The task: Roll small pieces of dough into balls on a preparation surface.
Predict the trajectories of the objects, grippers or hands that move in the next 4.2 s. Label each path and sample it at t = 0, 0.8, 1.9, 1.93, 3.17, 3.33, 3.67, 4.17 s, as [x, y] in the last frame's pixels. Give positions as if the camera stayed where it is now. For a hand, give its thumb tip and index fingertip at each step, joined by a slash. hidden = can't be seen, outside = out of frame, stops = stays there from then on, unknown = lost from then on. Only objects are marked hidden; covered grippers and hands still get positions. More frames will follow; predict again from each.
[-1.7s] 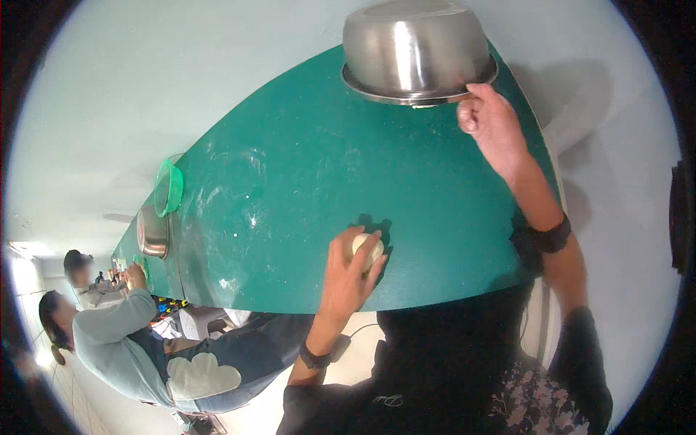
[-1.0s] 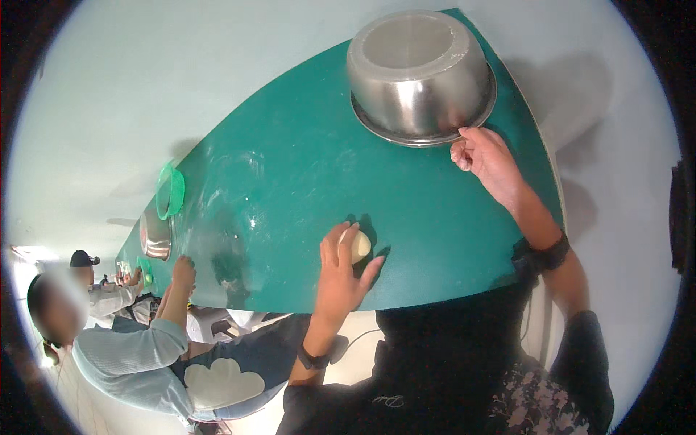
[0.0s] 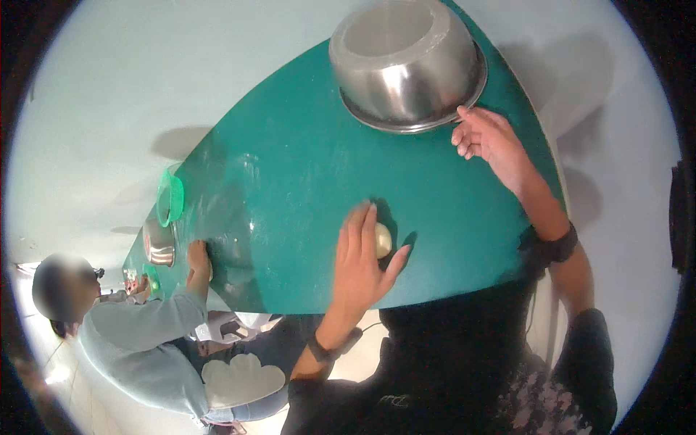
stainless steel bowl: [408, 64] [408, 64] [408, 44] [411, 44] [403, 40] stops
round dough ball: [378, 240] [397, 259] [348, 95] [351, 96] [349, 91] hidden hidden hidden
left hand: [399, 246]/[374, 207] [408, 263]/[400, 236] [331, 74]/[330, 68] [332, 77]/[332, 72] [417, 98]/[403, 71] [423, 96]/[415, 73] [434, 81]/[423, 65] unknown
right hand: [462, 107]/[458, 124] [460, 105]/[458, 123] [477, 87]/[454, 97] [478, 86]/[455, 97] [414, 97]/[409, 60] [407, 90]/[399, 56] [407, 89]/[396, 53] [415, 90]/[411, 56]

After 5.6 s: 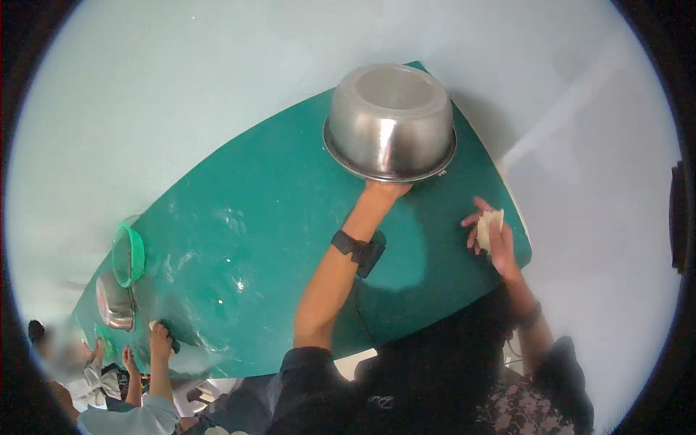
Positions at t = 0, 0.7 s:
small dough piece: [489, 229] [461, 234]
right hand: [487, 216]/[475, 201] [460, 227]/[452, 225]

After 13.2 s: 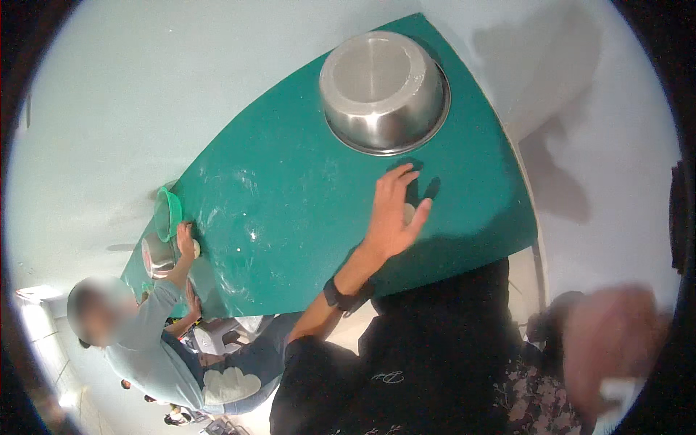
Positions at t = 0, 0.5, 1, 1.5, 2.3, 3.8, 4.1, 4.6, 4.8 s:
stainless steel bowl: [383, 92] [383, 92] [370, 77] [363, 58] [375, 59] [376, 61] stops
small dough piece: [408, 214] [384, 218] [384, 218] [384, 218] [384, 218] [384, 218] [382, 215] [429, 189] hidden
large dough lump: hidden hidden hidden [388, 118] [400, 132] [401, 148] [401, 148] [401, 148] [400, 156]
left hand: [418, 205]/[404, 173] [344, 155]/[355, 153] [340, 124]/[349, 137] [330, 91]/[352, 105] [351, 101]/[376, 111] [359, 102]/[383, 114] [361, 100]/[382, 111] [366, 104]/[385, 112] [369, 110]/[387, 118]
right hand: [608, 345]/[654, 299] [438, 116]/[433, 123] [429, 106]/[426, 111] [382, 136]/[389, 97] [389, 134]/[403, 139] [391, 241]/[382, 202] [380, 227]/[376, 207] [420, 189]/[422, 158] [397, 183]/[412, 162]

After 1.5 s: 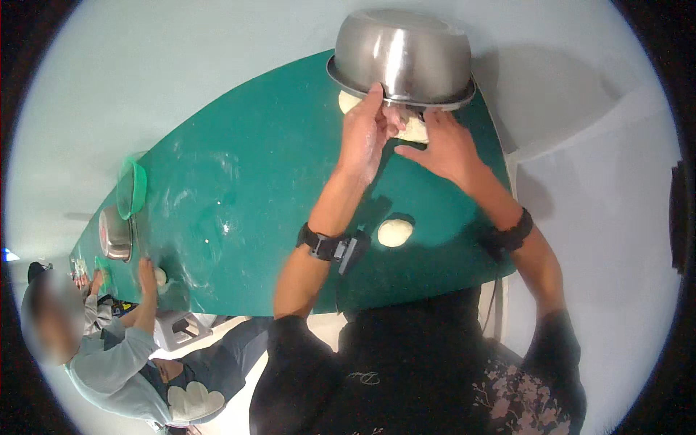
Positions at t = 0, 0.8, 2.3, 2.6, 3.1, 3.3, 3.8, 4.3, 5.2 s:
stainless steel bowl: [401, 60] [410, 64] [411, 66] [414, 66] [414, 68] [412, 70] [418, 100] [422, 97] [424, 86]
small dough piece: [395, 233] [395, 233] [395, 233] [386, 226] [445, 212] hidden hidden hidden [472, 226]
large dough lump: [413, 128] [425, 146] [425, 163] [425, 163] [425, 163] [421, 171] [436, 181] [432, 175] [431, 167]
left hand: [374, 84]/[393, 106] [386, 100]/[408, 118] [393, 105]/[412, 123] [395, 103]/[412, 120] [398, 109]/[415, 122] [400, 116]/[415, 129] [407, 153]/[418, 176] [411, 151]/[431, 168] [413, 133]/[413, 150]
right hand: [405, 145]/[421, 108] [416, 146]/[426, 154] [399, 258]/[400, 216] [382, 239]/[382, 217] [435, 210]/[446, 180] [409, 197]/[429, 179] [433, 193]/[443, 185] [422, 182]/[430, 184] [456, 204]/[462, 175]

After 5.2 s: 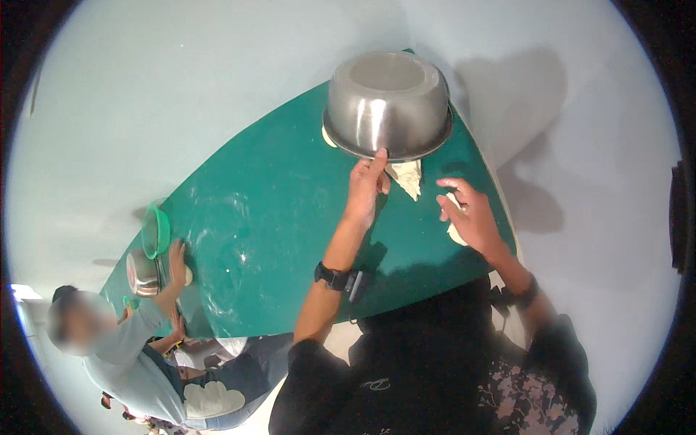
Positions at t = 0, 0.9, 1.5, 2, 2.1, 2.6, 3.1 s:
stainless steel bowl: [387, 105] [355, 108] [362, 112] [365, 121] stops
small dough piece: [456, 221] [405, 180] [447, 210] [446, 224] [445, 229] [435, 208] [438, 247]
left hand: [382, 150]/[388, 165] [320, 146]/[329, 150] [342, 162]/[348, 162] [349, 170]/[355, 177] [350, 177]/[356, 185] [359, 189]/[363, 192] [360, 190]/[366, 196]
right hand: [435, 205]/[437, 176] [381, 156]/[388, 145] [443, 173]/[439, 193] [440, 223]/[441, 210] [444, 232]/[442, 213] [423, 174]/[434, 140] [436, 262]/[437, 232]

